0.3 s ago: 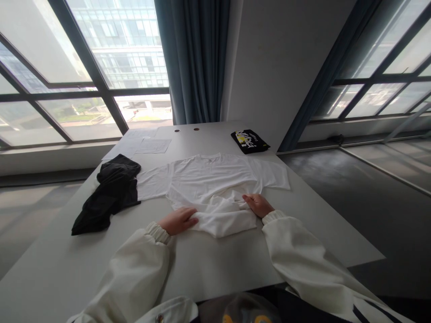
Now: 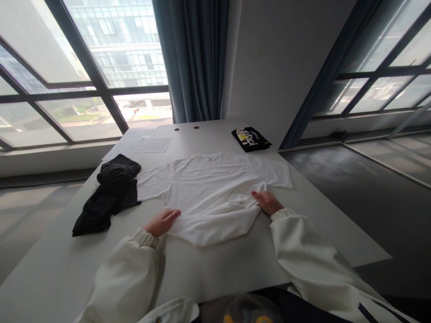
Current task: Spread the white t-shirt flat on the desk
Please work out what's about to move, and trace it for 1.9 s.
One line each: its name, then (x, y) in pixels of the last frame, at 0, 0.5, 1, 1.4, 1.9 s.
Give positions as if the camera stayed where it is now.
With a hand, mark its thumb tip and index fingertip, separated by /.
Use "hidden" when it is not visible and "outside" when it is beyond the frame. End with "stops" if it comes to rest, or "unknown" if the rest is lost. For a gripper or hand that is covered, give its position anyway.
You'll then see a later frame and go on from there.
white t-shirt: (215, 193) (216, 202) (219, 206) (217, 206) (216, 206)
left hand: (181, 209)/(177, 222) (187, 224)/(184, 229) (198, 190)/(198, 186) (185, 181)/(182, 174) (170, 179)/(165, 174)
right hand: (250, 192)/(262, 201) (263, 211)/(265, 215) (248, 184)/(246, 175) (248, 180)/(247, 172) (251, 166)/(252, 161)

